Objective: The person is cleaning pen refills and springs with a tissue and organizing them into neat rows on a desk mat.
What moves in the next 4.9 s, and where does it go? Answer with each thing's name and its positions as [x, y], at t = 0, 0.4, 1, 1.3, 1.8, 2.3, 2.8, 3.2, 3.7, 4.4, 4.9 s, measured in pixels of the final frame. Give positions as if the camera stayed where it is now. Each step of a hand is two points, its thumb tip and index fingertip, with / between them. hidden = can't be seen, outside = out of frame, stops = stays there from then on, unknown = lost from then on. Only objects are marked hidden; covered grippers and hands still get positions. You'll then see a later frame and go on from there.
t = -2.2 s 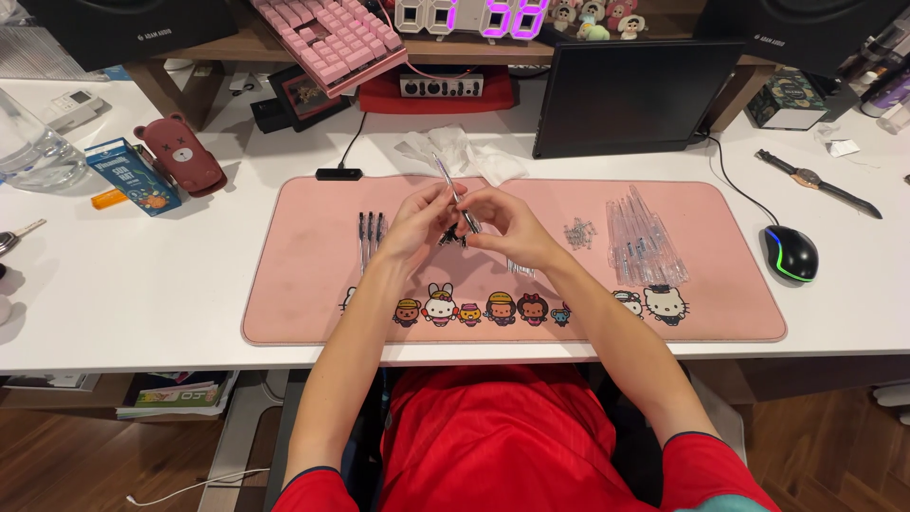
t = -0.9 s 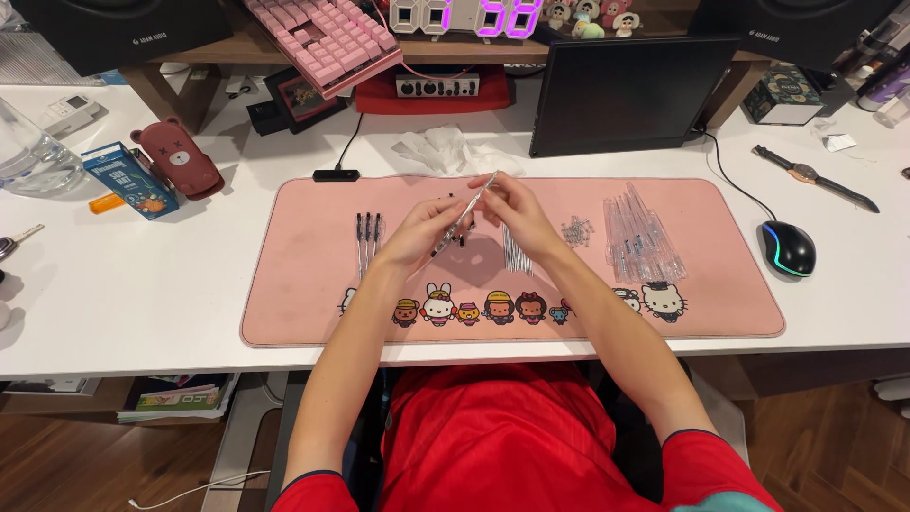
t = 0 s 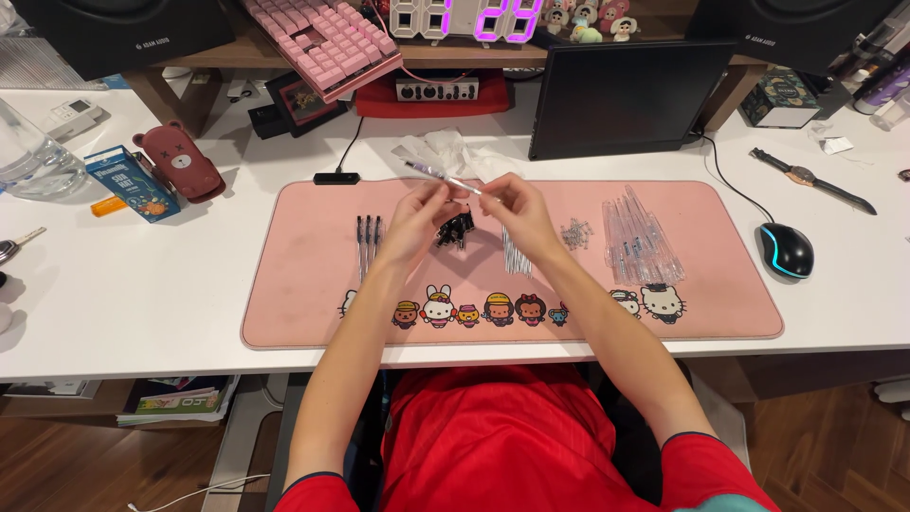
clear pen with black cap: [448, 179] [473, 207] [484, 213] [483, 207] [484, 196] [486, 196] [401, 220] [337, 242] [355, 251] stops
clear empty pen barrel: hidden hidden hidden hidden hidden hidden hidden hidden hidden [673, 250] [670, 168]
left hand: [447, 187]/[457, 183] [468, 208]/[477, 208] [478, 217]/[490, 219] [477, 219]/[485, 218] [450, 195]/[473, 200] [449, 200]/[464, 201] [402, 232]/[404, 231] [349, 262]/[332, 271] [355, 255]/[339, 263] [431, 195]/[419, 205] [459, 180]/[453, 190]
right hand: [478, 199]/[480, 189] [487, 193]/[485, 158] [493, 185]/[495, 156] [495, 185]/[492, 159] [503, 177]/[497, 167] [509, 175]/[504, 176] [512, 228]/[503, 207] [651, 198]/[647, 180] [670, 240]/[679, 239] [668, 245]/[678, 251] [671, 186]/[673, 173]

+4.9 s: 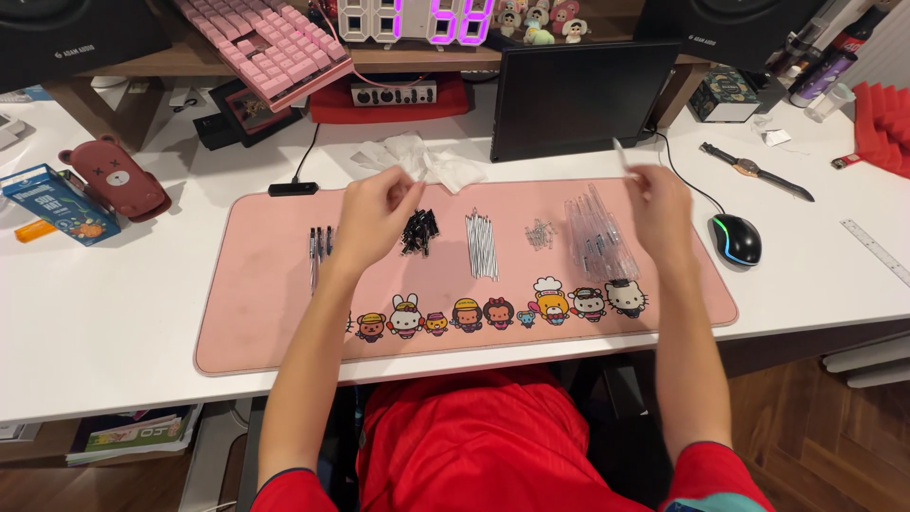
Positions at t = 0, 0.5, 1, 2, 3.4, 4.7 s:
clear empty pen barrel: [626, 166] [448, 160] [388, 146] [434, 159] [439, 198] [449, 193]
left hand: [419, 188]/[413, 199] [437, 198]/[437, 192] [390, 181]/[388, 180] [431, 197]/[430, 194] [442, 208]/[438, 199] [442, 204]/[435, 202]
right hand: [628, 184]/[629, 170] [435, 173]/[440, 169] [447, 182]/[456, 166] [468, 162]/[464, 156] [454, 176]/[446, 160] [475, 160]/[470, 150]

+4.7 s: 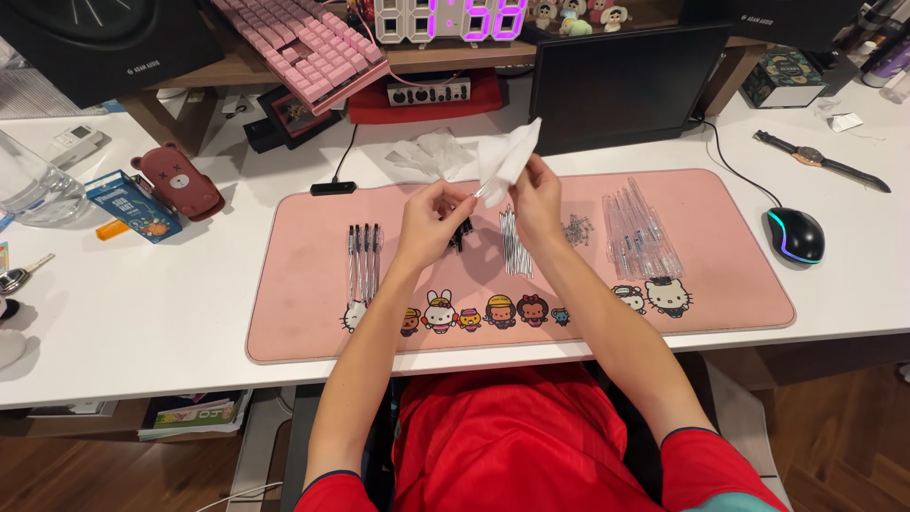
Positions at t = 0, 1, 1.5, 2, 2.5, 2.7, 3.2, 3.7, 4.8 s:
clear empty pen barrel: [483, 189] [481, 173] [480, 186] [479, 187] [477, 187] [481, 183] [477, 193] [468, 191] [461, 204]
white tissue: [505, 158] [480, 165] [490, 166] [504, 158] [495, 159] [510, 149] [500, 156] [497, 163] [482, 164]
right hand: [510, 155]/[505, 145] [475, 180]/[473, 169] [485, 169]/[487, 154] [508, 157]/[510, 143] [498, 165]/[497, 149] [515, 156]/[515, 141] [504, 158]/[503, 143] [505, 164]/[500, 156] [482, 172]/[478, 161]

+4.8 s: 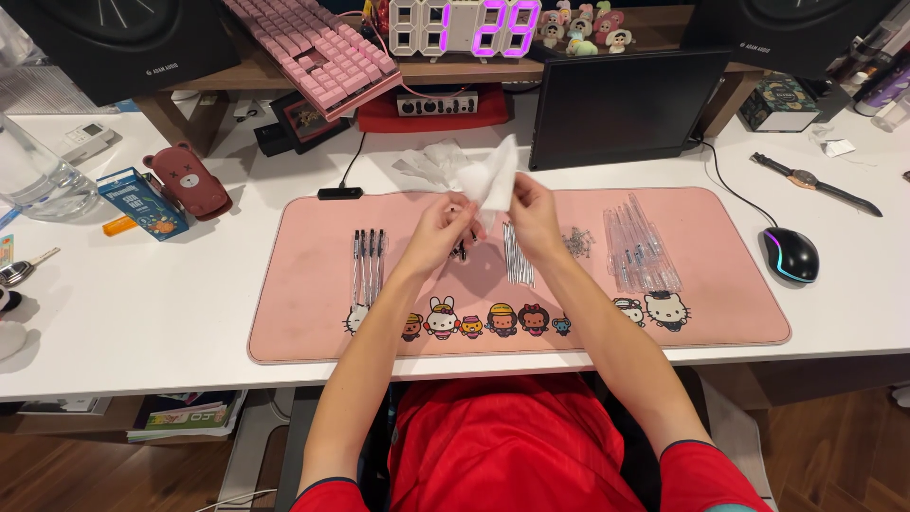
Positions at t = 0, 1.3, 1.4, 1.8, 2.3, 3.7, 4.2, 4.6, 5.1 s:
clear empty pen barrel: [469, 213] [484, 223] [486, 217] [487, 215] [493, 199] [489, 206] [470, 160] [444, 148] [440, 204]
white tissue: [491, 175] [510, 171] [520, 164] [522, 165] [532, 166] [503, 173] [533, 141] [479, 126] [490, 172]
left hand: [476, 204]/[473, 210] [487, 218]/[492, 234] [488, 220]/[493, 237] [487, 221]/[491, 237] [483, 218]/[490, 228] [487, 213]/[489, 224] [451, 195]/[466, 197] [433, 180]/[454, 188] [445, 185]/[445, 177]
right hand: [491, 183]/[487, 173] [514, 173]/[511, 160] [526, 169]/[525, 156] [529, 168]/[525, 158] [537, 169]/[537, 154] [509, 175]/[504, 163] [548, 149]/[541, 142] [491, 130]/[502, 143] [540, 171]/[539, 161]

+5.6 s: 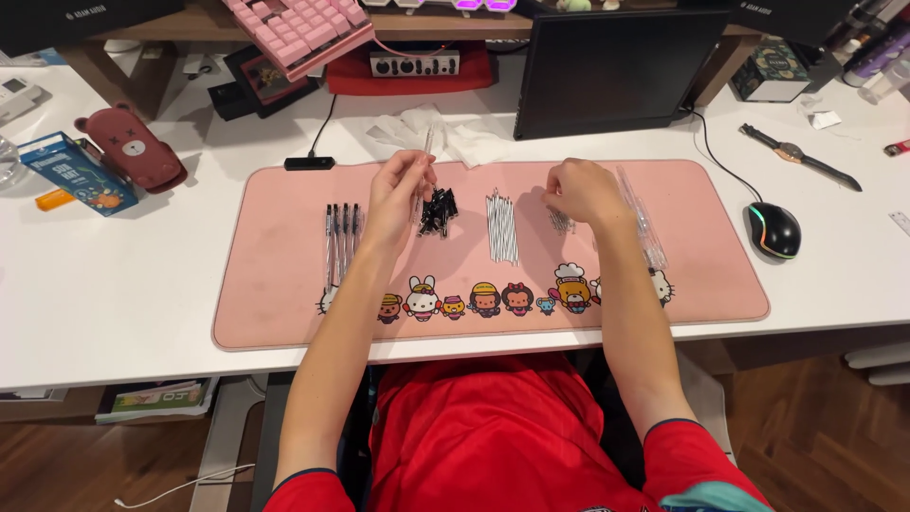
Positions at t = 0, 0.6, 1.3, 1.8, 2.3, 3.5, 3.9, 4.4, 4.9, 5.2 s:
clear empty pen barrel: [424, 168] [419, 166] [422, 168] [431, 175] [414, 168] [411, 161] [437, 174] [439, 161] [457, 172] [457, 171]
small metal pen tip: hidden hidden [551, 148] [529, 158] hidden hidden [479, 147] [513, 163] stops
left hand: [421, 157]/[431, 156] [417, 156]/[427, 155] [418, 156]/[430, 155] [432, 164]/[442, 163] [409, 153]/[422, 152] [408, 144]/[423, 146] [430, 154]/[443, 152] [423, 159]/[406, 146] [438, 171]/[418, 167] [438, 172]/[421, 167]
right hand: [548, 199]/[552, 198] [557, 209]/[559, 209] [552, 153]/[549, 154] [527, 161]/[532, 160] [510, 140]/[501, 132] [484, 100]/[482, 99] [483, 144]/[482, 129] [525, 159]/[526, 152] [524, 162]/[520, 169] [525, 162]/[520, 171]

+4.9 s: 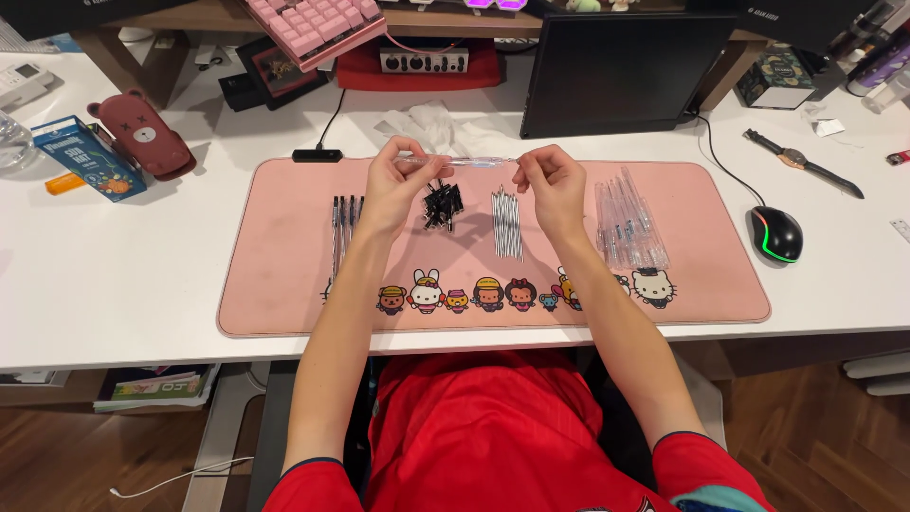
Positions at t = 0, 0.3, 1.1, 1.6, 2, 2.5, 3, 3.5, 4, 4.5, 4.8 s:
clear empty pen barrel: [458, 162] [458, 162] [472, 175] [485, 185] [489, 192] [479, 208] [424, 198] [409, 228] [408, 229] [405, 245] [405, 245]
white tissue: [483, 139] [483, 139] [483, 139] [483, 139] [483, 139] [483, 139] [483, 139] [473, 140] [491, 122] [563, 120] [562, 121]
left hand: [439, 160]/[421, 157] [440, 162]/[423, 157] [463, 184]/[446, 175] [474, 200]/[472, 190] [478, 209]/[493, 206] [486, 207]/[494, 206] [432, 202]/[421, 179] [414, 242]/[400, 220] [423, 234]/[401, 218] [490, 222]/[494, 225] [491, 225]/[497, 230]
right hand: [524, 154]/[519, 162] [524, 155]/[519, 163] [523, 156]/[520, 161] [528, 155]/[516, 153] [513, 167]/[501, 143] [489, 184]/[488, 167] [489, 180]/[488, 163] [466, 153]/[481, 140] [501, 119]/[504, 122] [591, 111]/[587, 124] [596, 110]/[587, 124]

